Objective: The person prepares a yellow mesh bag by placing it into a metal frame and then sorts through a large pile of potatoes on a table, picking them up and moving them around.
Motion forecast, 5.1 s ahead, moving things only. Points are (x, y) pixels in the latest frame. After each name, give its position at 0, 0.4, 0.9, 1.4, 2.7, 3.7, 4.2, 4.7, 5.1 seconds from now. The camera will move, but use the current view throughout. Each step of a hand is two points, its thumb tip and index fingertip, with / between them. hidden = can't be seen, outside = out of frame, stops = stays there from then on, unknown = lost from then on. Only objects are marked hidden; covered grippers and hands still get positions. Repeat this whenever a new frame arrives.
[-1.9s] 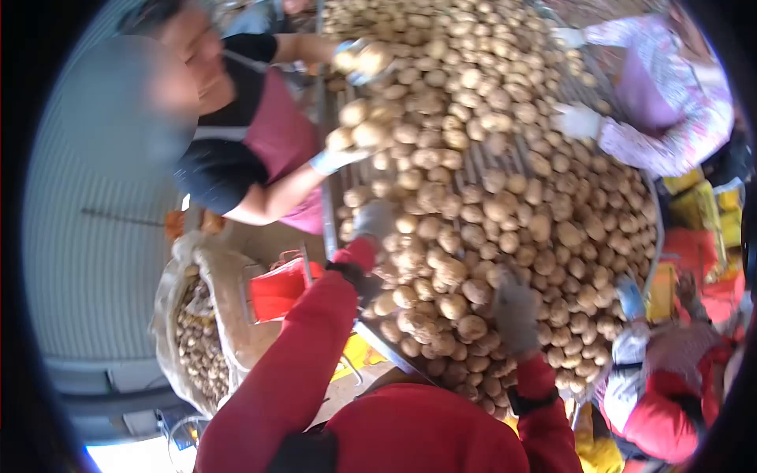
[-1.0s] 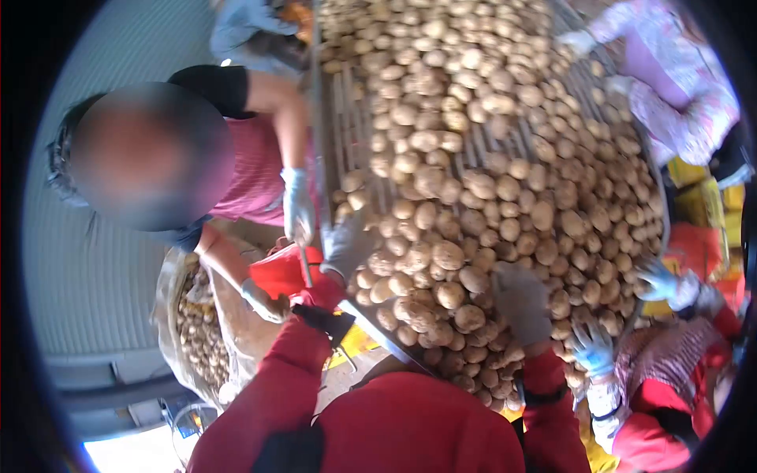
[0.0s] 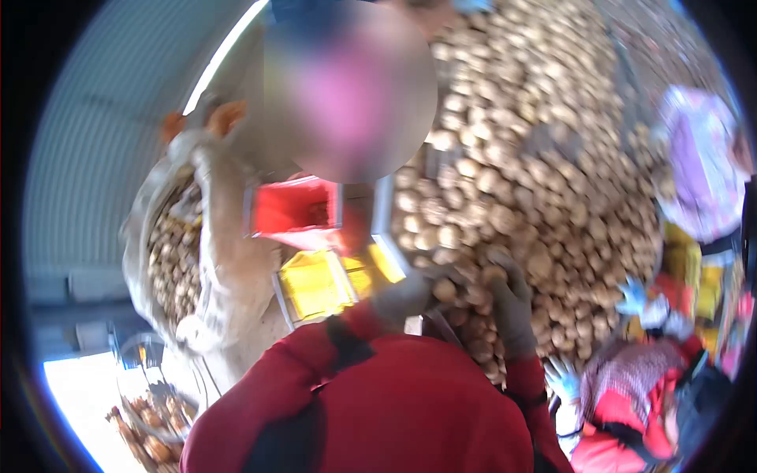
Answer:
handful of potatoes: (450, 289) (371, 310) hidden hidden hidden hidden hidden hidden hidden
left hand: (459, 268)/(476, 277) (378, 311)/(385, 294) (337, 238)/(337, 224) (514, 289)/(536, 277) (491, 338)/(507, 335) (483, 284)/(505, 282) outside/(658, 456) (520, 301)/(531, 291) (482, 335)/(506, 325)
right hand: (491, 282)/(491, 259) (409, 309)/(410, 278) (445, 352)/(446, 336) (476, 377)/(483, 367) (479, 360)/(498, 347) (512, 374)/(521, 364) (471, 357)/(476, 341) (535, 312)/(550, 298) (520, 347)/(528, 337)

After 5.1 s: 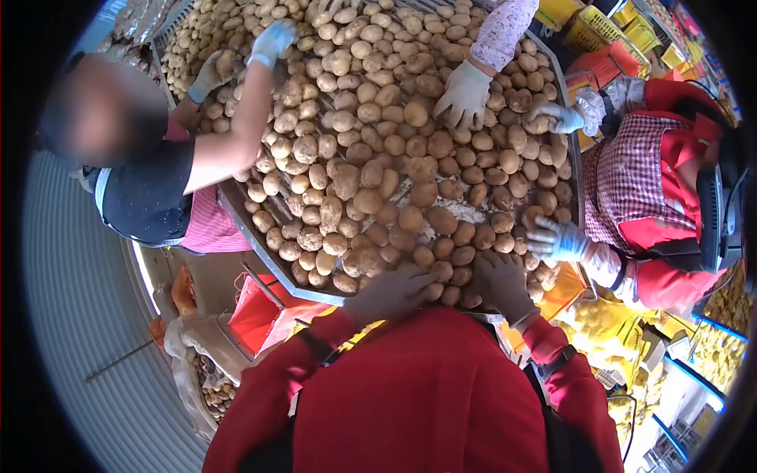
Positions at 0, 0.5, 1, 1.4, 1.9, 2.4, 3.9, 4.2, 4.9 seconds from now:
round tan potato: hidden hidden (427, 239) (417, 243) (388, 243) (369, 280) (349, 305) (343, 322) (334, 349)
dark brown potato: hidden hidden (449, 205) (436, 221) (415, 244) (392, 269) (366, 312) (347, 311) (308, 345)
left hand: (421, 297)/(434, 271) (371, 261)/(370, 250) (380, 258)/(380, 241) (407, 243)/(415, 225) (366, 245)/(383, 239) (359, 305)/(361, 268) (318, 302)/(332, 276) (331, 302)/(322, 271) (323, 356)/(317, 336)
right hand: (479, 268)/(478, 254) (441, 196)/(449, 182) (440, 211)/(451, 189) (417, 260)/(415, 231) (433, 192)/(439, 178) (401, 250)/(379, 252) (358, 300)/(354, 295) (335, 318)/(336, 306) (314, 356)/(304, 345)

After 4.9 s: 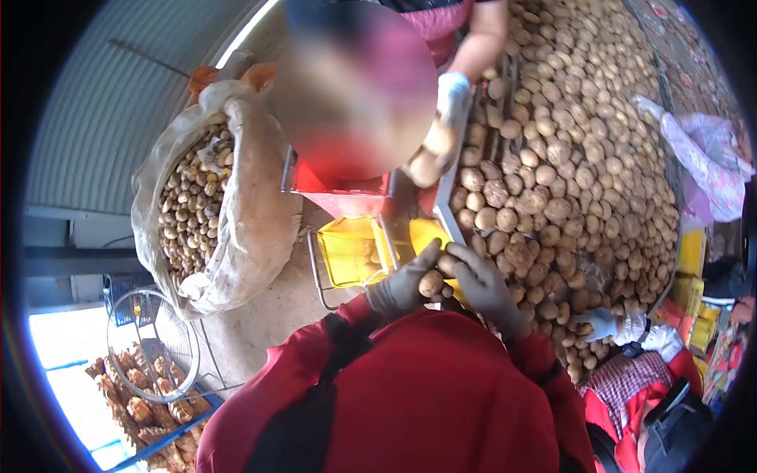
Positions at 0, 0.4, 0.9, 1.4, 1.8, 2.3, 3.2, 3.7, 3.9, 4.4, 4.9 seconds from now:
round tan potato: (431, 284) (420, 301) hidden hidden hidden hidden hidden hidden hidden hidden hidden
dark brown potato: (448, 265) (437, 289) hidden hidden hidden hidden hidden hidden hidden hidden hidden
oval tan potato: hidden hidden hidden hidden hidden hidden hidden hidden (595, 241) (592, 273) (570, 268)
left hand: (448, 286)/(455, 265) (428, 291)/(441, 282) (362, 190)/(369, 184) (541, 293)/(561, 275) (585, 233)/(597, 217) (551, 299)/(572, 284) (567, 248)/(575, 231) (535, 258)/(542, 244) (520, 239)/(522, 234) (599, 275)/(602, 268) (566, 250)/(560, 247)
right hand: (451, 280)/(450, 262) (499, 289)/(497, 280) (505, 335)/(512, 320) (509, 348)/(526, 336) (517, 346)/(532, 332) (587, 284)/(595, 268) (540, 314)/(545, 303) (568, 227)/(568, 211) (595, 247)/(592, 227) (606, 286)/(591, 267) (584, 266)/(562, 259)

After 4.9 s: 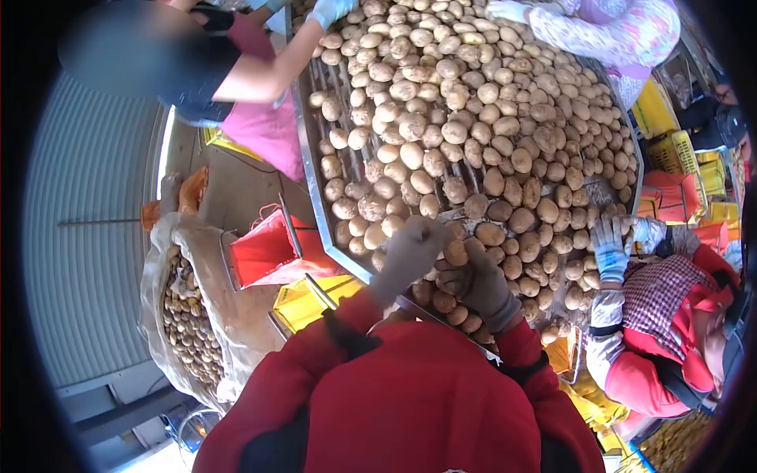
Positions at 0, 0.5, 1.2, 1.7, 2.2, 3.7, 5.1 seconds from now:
left hand: (447, 233)/(444, 230) (359, 265)/(352, 253) (450, 164)/(432, 135) (446, 248)/(449, 218) (401, 152)/(386, 154) (366, 267)/(373, 263) (432, 287)/(447, 264)
right hand: (472, 241)/(441, 247) (409, 271)/(402, 276) (468, 307)/(468, 287) (451, 152)/(456, 130) (461, 263)/(461, 244) (375, 277)/(372, 264) (459, 328)/(461, 317)

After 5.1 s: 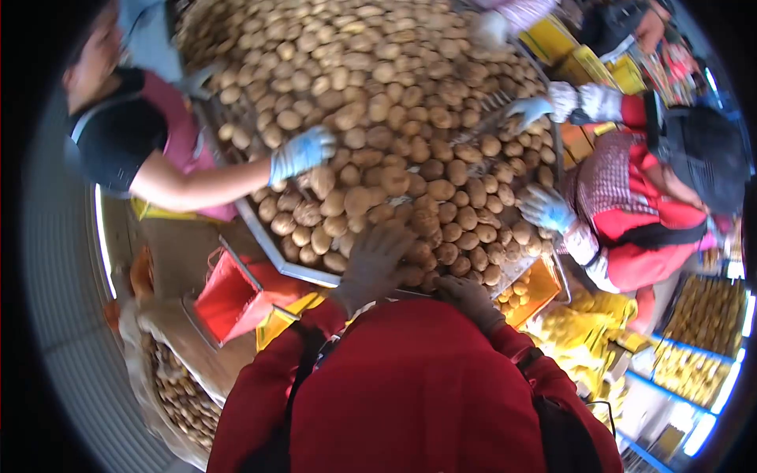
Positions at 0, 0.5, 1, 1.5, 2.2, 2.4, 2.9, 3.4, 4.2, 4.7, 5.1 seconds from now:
large round potato: hidden hidden hidden (394, 233) (402, 185) (404, 191) hidden hidden hidden hidden hidden
left hand: (398, 264)/(404, 235) (390, 252)/(402, 225) (368, 266)/(374, 245) (345, 234)/(344, 222) (340, 250)/(338, 237) (329, 231)/(325, 219) (401, 219)/(394, 198) (284, 229)/(267, 214) (318, 66)/(310, 52) (347, 89)/(331, 82) (317, 138)/(303, 129)
right hand: (440, 295)/(438, 284) (456, 296)/(451, 277) (454, 282)/(449, 269) (464, 279)/(462, 263) (414, 191)/(391, 178) (409, 201)/(401, 182) (385, 168)/(380, 145) (334, 170)/(328, 144) (350, 141)/(348, 132) (352, 121)/(348, 112) (356, 13)/(360, 2)

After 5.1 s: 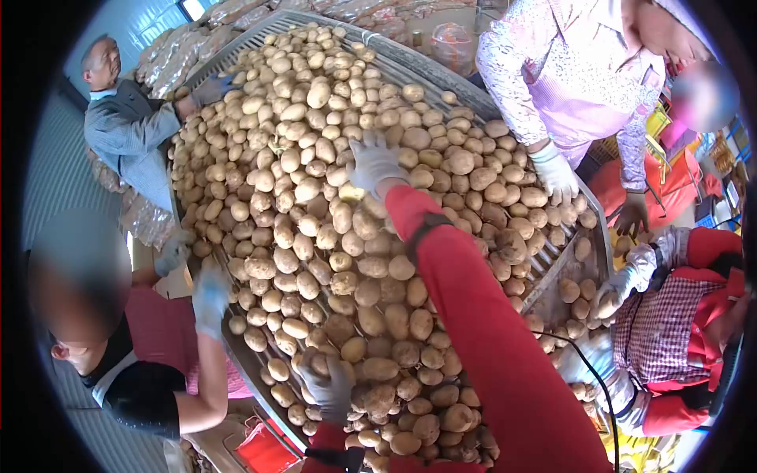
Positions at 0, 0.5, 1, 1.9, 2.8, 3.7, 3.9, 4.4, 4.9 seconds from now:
left hand: (333, 360)/(315, 350) (332, 354)/(304, 341) (363, 454)/(351, 440) outside outside outside outside outside outside
right hand: (350, 161)/(353, 139) (375, 344)/(380, 329) (504, 274)/(503, 258) outside outside outside outside outside outside

